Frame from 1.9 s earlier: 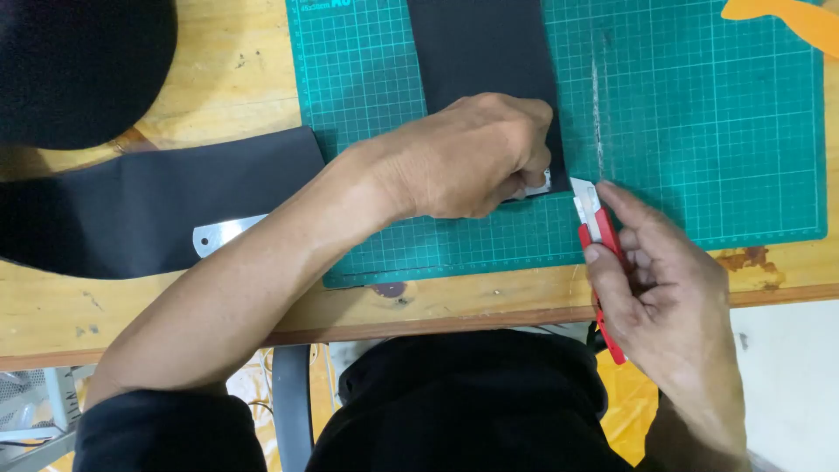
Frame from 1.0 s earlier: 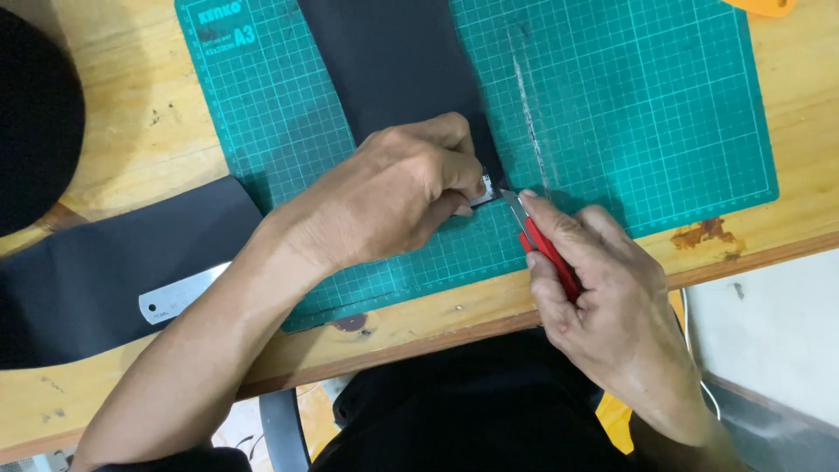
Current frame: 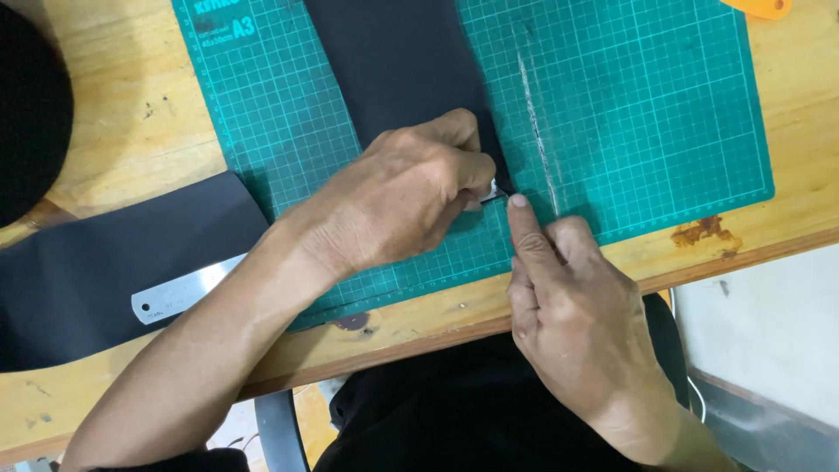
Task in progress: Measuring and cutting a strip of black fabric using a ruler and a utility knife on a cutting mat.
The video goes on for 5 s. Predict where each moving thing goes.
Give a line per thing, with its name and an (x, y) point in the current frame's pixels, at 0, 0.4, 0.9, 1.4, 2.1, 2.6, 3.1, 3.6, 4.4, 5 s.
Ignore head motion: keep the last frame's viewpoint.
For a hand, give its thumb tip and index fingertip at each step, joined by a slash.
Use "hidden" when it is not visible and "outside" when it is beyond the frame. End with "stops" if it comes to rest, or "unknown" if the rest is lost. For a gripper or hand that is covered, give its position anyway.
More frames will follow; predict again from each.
red utility knife: (518, 243) (514, 243) (520, 248) (551, 260) (519, 245) (566, 267) (648, 136) (682, 183) stops
steel ruler: (216, 279) (224, 275) (223, 276) (217, 276) (218, 276) (217, 279) (221, 276) (226, 274) (286, 254) (249, 185)
cut black fabric piece: (400, 66) (402, 62) (399, 60) (399, 60) (399, 64) (394, 60) (393, 56) (397, 62) (397, 52) (475, 173)
left hand: (473, 188)/(473, 207) (471, 182)/(469, 206) (473, 185)/(473, 205) (474, 192)/(477, 205) (471, 187)/(475, 202) (473, 192)/(472, 203) (474, 193)/(478, 205) (474, 183)/(470, 208) (446, 204)/(453, 182) (385, 79)/(389, 73)
right hand: (519, 266)/(513, 199) (525, 271)/(512, 197) (524, 269)/(514, 199) (535, 256)/(536, 199) (525, 268)/(511, 198) (551, 277)/(542, 202) (535, 183)/(551, 160) (539, 158)/(515, 173) (544, 173)/(516, 183) (606, 281)/(578, 268)

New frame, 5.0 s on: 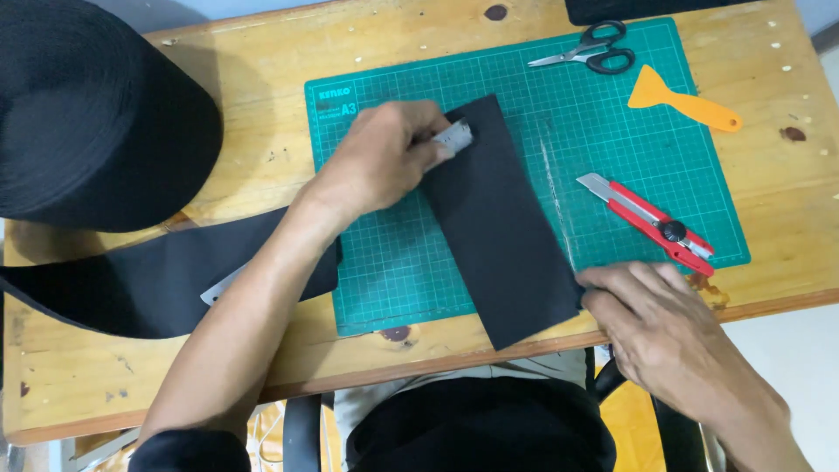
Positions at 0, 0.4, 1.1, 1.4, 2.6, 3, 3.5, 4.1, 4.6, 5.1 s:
steel ruler: (338, 212) (337, 216) (354, 204) (362, 193) (368, 167) (394, 162) (447, 137) (429, 91) (424, 116) (338, 174)
cut black fabric piece: (503, 226) (517, 248) (523, 240) (514, 235) (505, 224) (509, 224) (513, 178) (503, 195) (511, 208) (465, 226)
roll of black fabric with loose end: (94, 115) (94, 115) (94, 115) (94, 115) (94, 115) (94, 115) (73, 176) (40, 168) (115, 152) (115, 152)
left hand: (446, 149)/(449, 146) (452, 167)/(452, 153) (466, 161)/(471, 132) (410, 154)/(423, 151) (438, 145)/(448, 145) (370, 188)/(346, 145) (276, 241)/(262, 252) (204, 80)/(183, 81) (444, 109)/(434, 50) (430, 161)/(431, 121)
right hand: (612, 321)/(588, 307) (559, 231)/(558, 214) (477, 137)/(470, 124) (482, 129)/(478, 123) (498, 144)/(481, 105) (512, 121)/(501, 98) (575, 87)/(552, 61) (553, 100)/(534, 84) (540, 106)/(526, 90) (494, 116)/(479, 91)

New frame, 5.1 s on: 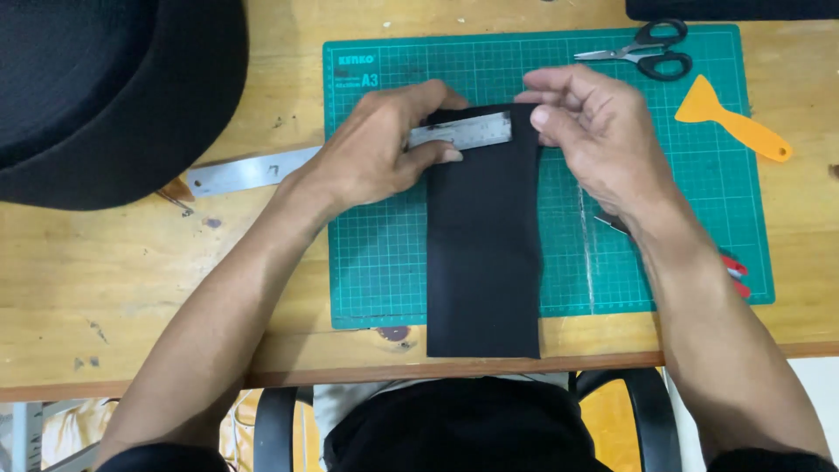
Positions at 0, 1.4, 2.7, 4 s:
steel ruler: (351, 155) (327, 150) (327, 158) (328, 157)
cut black fabric piece: (482, 229) (482, 253) (481, 241) (487, 242)
left hand: (455, 153)/(463, 109) (415, 118)/(427, 89) (404, 131)/(433, 110) (401, 121)/(422, 108)
right hand: (533, 113)/(520, 82) (460, 189)/(490, 124) (465, 175)/(483, 142) (451, 223)/(462, 154)

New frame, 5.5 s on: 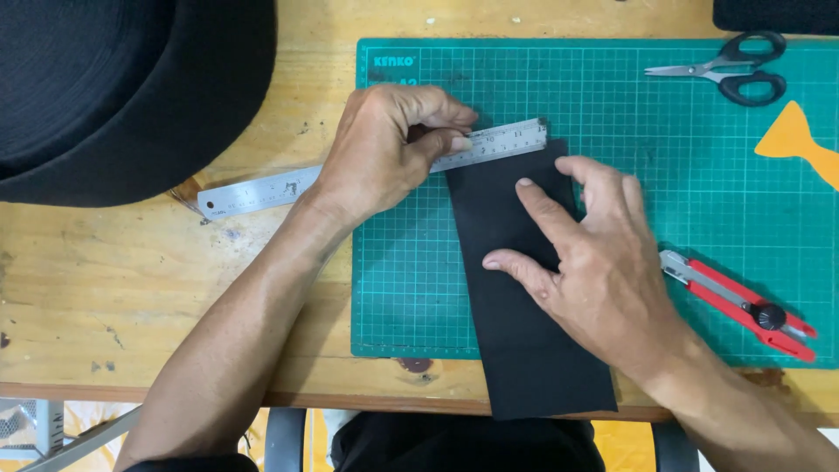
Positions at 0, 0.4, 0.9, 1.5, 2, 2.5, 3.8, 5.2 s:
left hand: (468, 135)/(476, 116) (468, 136)/(476, 121) (466, 129)/(478, 122) (470, 126)/(483, 124) (466, 131)/(484, 128) stops
right hand: (489, 263)/(523, 183) (488, 265)/(525, 183) (495, 267)/(526, 184) (494, 267)/(526, 184) (495, 267)/(528, 184) (496, 268)/(525, 184) (496, 266)/(527, 184) (508, 238)/(521, 170)

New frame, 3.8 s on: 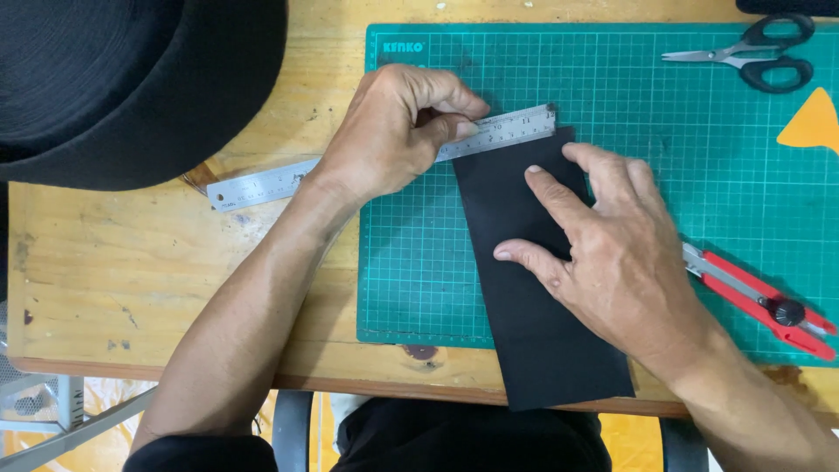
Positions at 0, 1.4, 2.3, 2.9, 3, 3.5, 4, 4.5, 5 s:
left hand: (473, 122)/(489, 118) (475, 125)/(489, 118) (466, 121)/(484, 121) (456, 130)/(487, 133) (454, 130)/(487, 133) (454, 127)/(487, 133) (452, 126)/(485, 134) (451, 129)/(483, 134) (470, 140)/(482, 144)
right hand: (501, 252)/(535, 169) (514, 225)/(529, 155) stops

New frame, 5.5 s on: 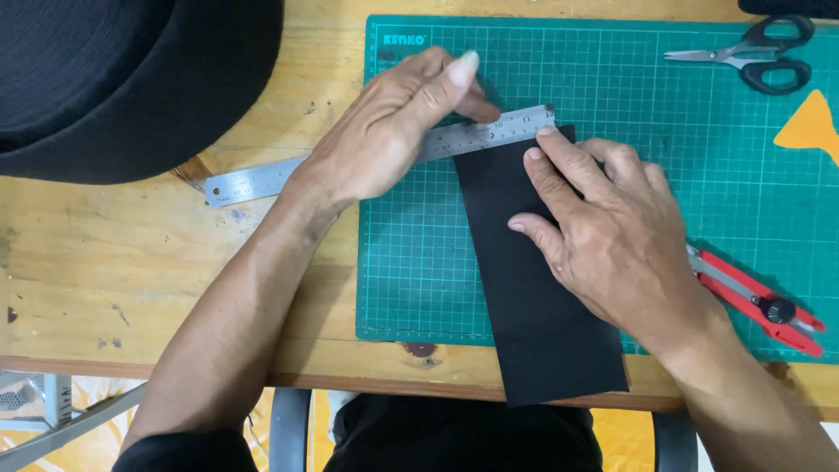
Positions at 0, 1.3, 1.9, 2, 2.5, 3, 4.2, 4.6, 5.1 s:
red utility knife: (747, 295) (742, 278) (777, 50) (773, 29) outside outside (591, 9) (593, 8) (604, 6)
steel ruler: (383, 155) (389, 150) (384, 151) (382, 151) (383, 149) (389, 150) (401, 148) stops
left hand: (467, 69)/(498, 121) (536, 162)/(544, 134) (532, 165)/(543, 137) (531, 166)/(542, 141) (542, 175)/(550, 136) (536, 183)/(550, 134) stops
right hand: (516, 223)/(532, 152) (694, 292)/(729, 262) (804, 35)/outside (772, 61)/outside outside (584, 47)/(591, 4) (543, 74)/(534, 21) (542, 75)/(545, 25) (548, 73)/(551, 23)

